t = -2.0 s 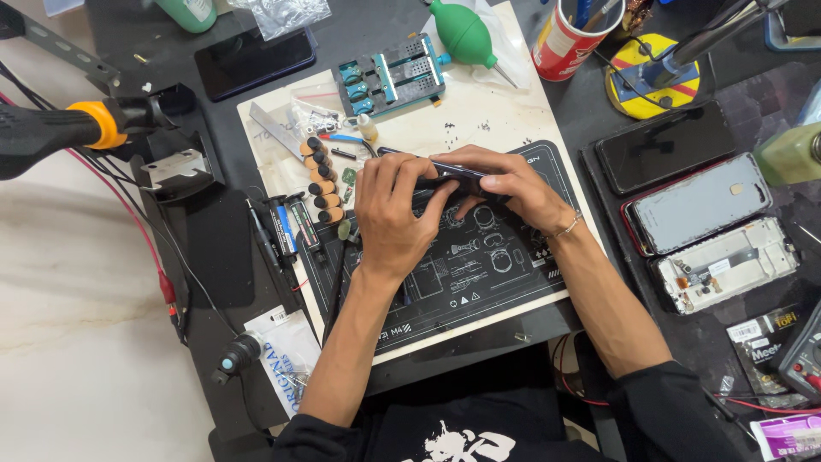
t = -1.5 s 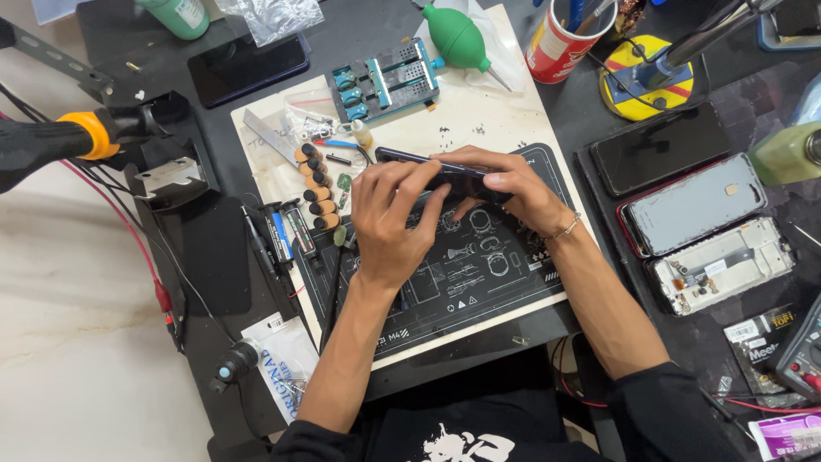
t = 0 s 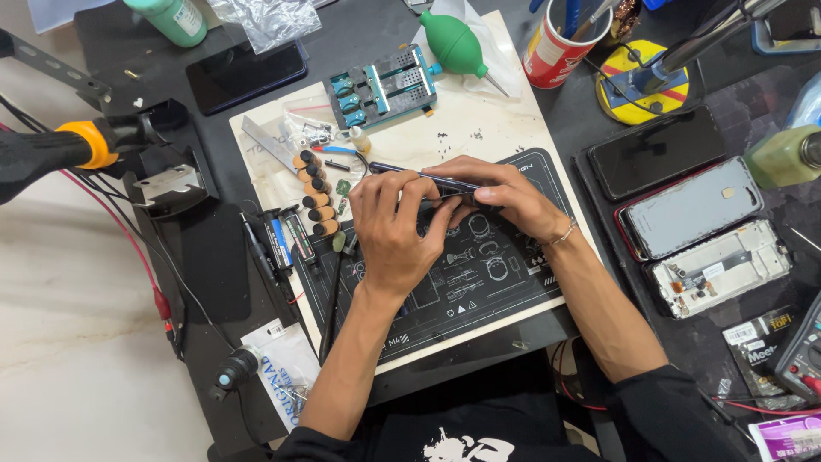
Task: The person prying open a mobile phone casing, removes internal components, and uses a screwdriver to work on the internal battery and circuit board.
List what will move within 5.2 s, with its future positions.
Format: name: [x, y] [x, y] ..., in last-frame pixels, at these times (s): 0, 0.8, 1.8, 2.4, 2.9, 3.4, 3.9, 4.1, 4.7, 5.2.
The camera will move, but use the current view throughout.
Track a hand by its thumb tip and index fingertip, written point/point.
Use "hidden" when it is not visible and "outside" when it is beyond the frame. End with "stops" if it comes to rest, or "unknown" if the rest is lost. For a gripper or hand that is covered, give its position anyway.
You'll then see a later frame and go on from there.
dark phone body with battery: [436, 181] [434, 181] [448, 197] [428, 184] [435, 178] [442, 184] [446, 206] [450, 200] [449, 196] [472, 211]
phone back cover with grey and black lining: [443, 194] [460, 197] [454, 206] [437, 200] [428, 191] [435, 208] [437, 211] [442, 207] [440, 206] [468, 230]
left hand: [454, 200]/[431, 195] [463, 211]/[451, 189] [470, 209]/[442, 197] [472, 211]/[428, 187] [441, 197]/[385, 169] [385, 181]/[383, 166] [400, 192]/[406, 182] [421, 216]/[407, 155] [467, 243]/[418, 158] [482, 243]/[477, 204]
right hand: [481, 190]/[432, 175] [486, 177]/[431, 174] [468, 186]/[419, 191] [476, 189]/[423, 179] [487, 196]/[431, 169] [479, 196]/[423, 204] [466, 249]/[423, 188] [463, 255]/[428, 169] [456, 258]/[448, 147] [493, 163]/[447, 173]

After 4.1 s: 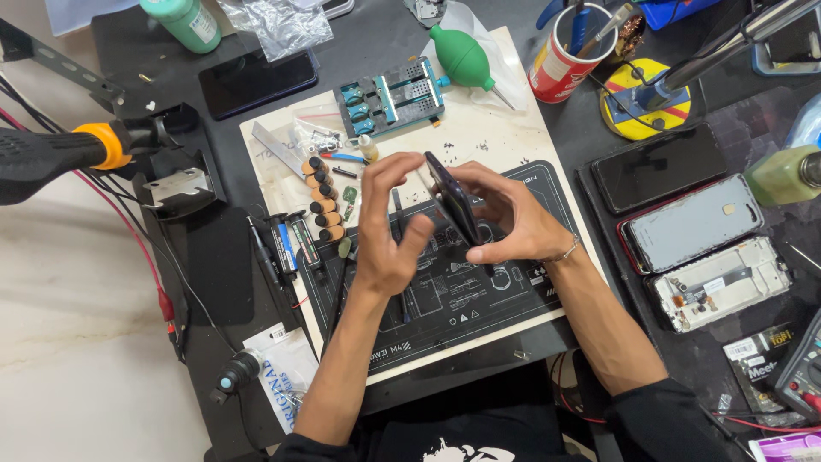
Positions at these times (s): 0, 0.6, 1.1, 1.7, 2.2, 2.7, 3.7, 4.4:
dark phone body with battery: [458, 205] [457, 202] [479, 217] [480, 203] [468, 202] [463, 213] [458, 234] [461, 237]
phone back cover with grey and black lining: [450, 212] [448, 211] [475, 235] [469, 213] [461, 217] [454, 219] [448, 230] [448, 235]
left hand: [431, 219]/[418, 160] [475, 247]/[429, 163] [488, 249]/[486, 210] [490, 260]/[500, 219] [476, 271]/[465, 188] [462, 246]/[442, 158] [451, 235]/[438, 164] [448, 230]/[439, 169]
right hand: [470, 259]/[437, 175] [462, 262]/[457, 154] [501, 170]/[454, 179] [490, 198]/[462, 163] [472, 219]/[460, 134] [471, 244]/[448, 144] [467, 267]/[437, 167] [470, 269]/[437, 171]

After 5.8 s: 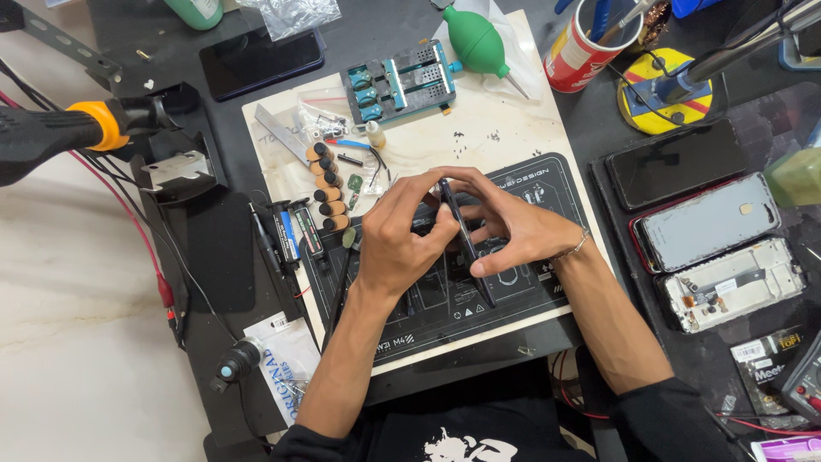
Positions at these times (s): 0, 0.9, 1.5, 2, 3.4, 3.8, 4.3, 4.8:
dark phone body with battery: [467, 243] [466, 246] [467, 249] [463, 248] [456, 229] stops
phone back cover with grey and black lining: [446, 257] [443, 262] [441, 262] [440, 262] [447, 227] stops
right hand: [476, 273]/[444, 170] [473, 276]/[440, 175] [473, 279]/[440, 175] [473, 282]/[437, 176] [474, 288]/[463, 159] stops

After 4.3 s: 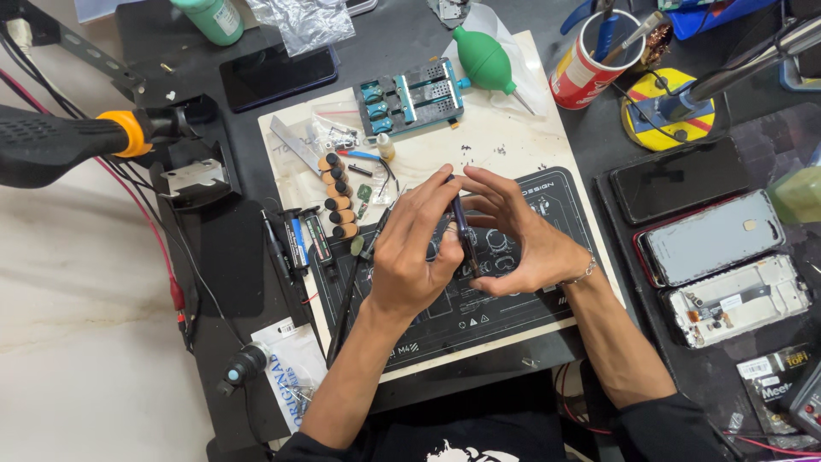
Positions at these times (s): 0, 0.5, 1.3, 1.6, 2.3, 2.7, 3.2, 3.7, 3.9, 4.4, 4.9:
dark phone body with battery: [464, 234] [463, 232] [460, 230] [459, 230] [460, 230] [465, 231] [467, 235] [473, 242] [471, 242] [502, 229] [513, 214]
phone back cover with grey and black lining: [455, 231] [456, 234] [454, 245] [454, 245] [453, 245] [453, 249] [451, 249] [433, 248] [432, 248] [434, 252] [441, 227]
left hand: [451, 226]/[450, 182] [451, 221]/[452, 180] [446, 212]/[432, 178] [444, 209]/[433, 183] [443, 208]/[428, 183] [447, 211]/[427, 174] [439, 210]/[420, 175] [425, 200]/[409, 164] [423, 200]/[406, 166] [423, 191]/[406, 166] [428, 194]/[427, 195]
right hand: [479, 289]/[473, 173] [481, 288]/[473, 167] [481, 292]/[470, 166] [481, 293]/[469, 167] [482, 294]/[468, 169] [485, 294]/[473, 164] [490, 295]/[472, 167] [497, 293]/[471, 160] [498, 291]/[470, 158] [531, 262]/[470, 175] [526, 223]/[485, 155]

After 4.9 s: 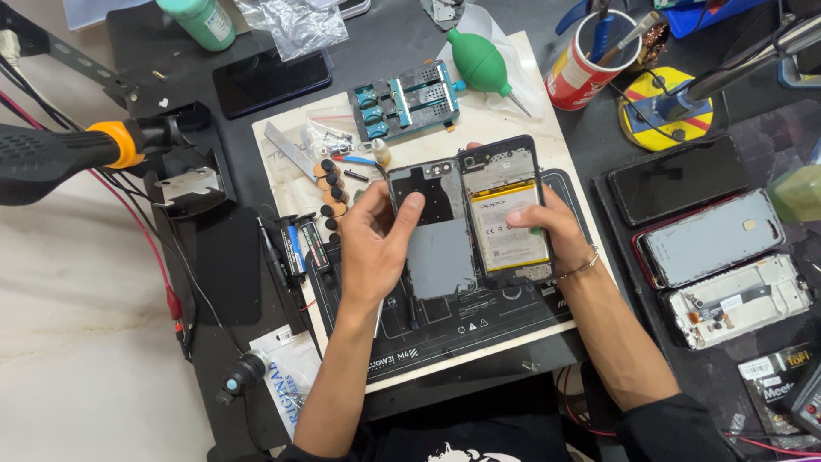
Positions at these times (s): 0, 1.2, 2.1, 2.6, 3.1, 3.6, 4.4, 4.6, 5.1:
dark phone body with battery: [507, 213] [507, 214] [548, 185] [485, 225] [458, 247] [461, 249] [461, 250] [464, 251] [455, 218]
phone back cover with grey and black lining: [434, 228] [417, 240] [389, 237] [382, 228] [388, 231] [396, 236] [403, 238] [407, 238] [427, 239]
left hand: [420, 195]/[419, 196] [406, 201]/[410, 195] [375, 194]/[380, 190] [364, 185]/[368, 185] [370, 189]/[374, 187] [381, 195]/[385, 191] [389, 198]/[392, 192] [394, 200]/[396, 192] [397, 201]/[403, 209]
right hand: [518, 223]/[478, 155] [519, 219]/[474, 158] [564, 172]/[522, 132] [492, 208]/[479, 179] [472, 223]/[463, 203] [474, 226]/[484, 218] [466, 226]/[482, 221] [466, 227]/[483, 222] [473, 225]/[464, 206]

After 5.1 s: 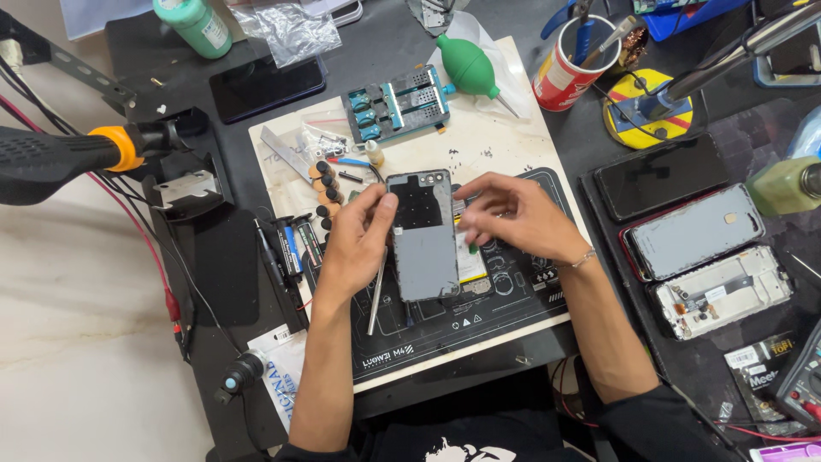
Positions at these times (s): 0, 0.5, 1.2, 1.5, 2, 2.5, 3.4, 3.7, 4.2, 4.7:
phone back cover with grey and black lining: [423, 235] [457, 210] [547, 224] [592, 232] [595, 221] [596, 224] [632, 250] [713, 293] [775, 346] [753, 348]
digital multimeter: [804, 380] [804, 380] [804, 380] [804, 380] [804, 380] [804, 380] [804, 380] [792, 359] outside outside
left hand: [393, 198]/[399, 206] [437, 219]/[434, 211] [518, 240]/[520, 228] [555, 229]/[556, 220] [561, 219]/[560, 222] [562, 224]/[561, 225] [598, 243]/[596, 241] [683, 283]/[680, 272] [759, 326]/[762, 314] [719, 332]/[717, 312]
right hand: [468, 220]/[459, 202] [485, 214]/[484, 187] [586, 232]/[582, 220] [634, 263]/[640, 236] [685, 332]/outside [667, 329]/[811, 303] [754, 353]/outside [776, 366]/outside [790, 394]/outside [738, 387]/outside

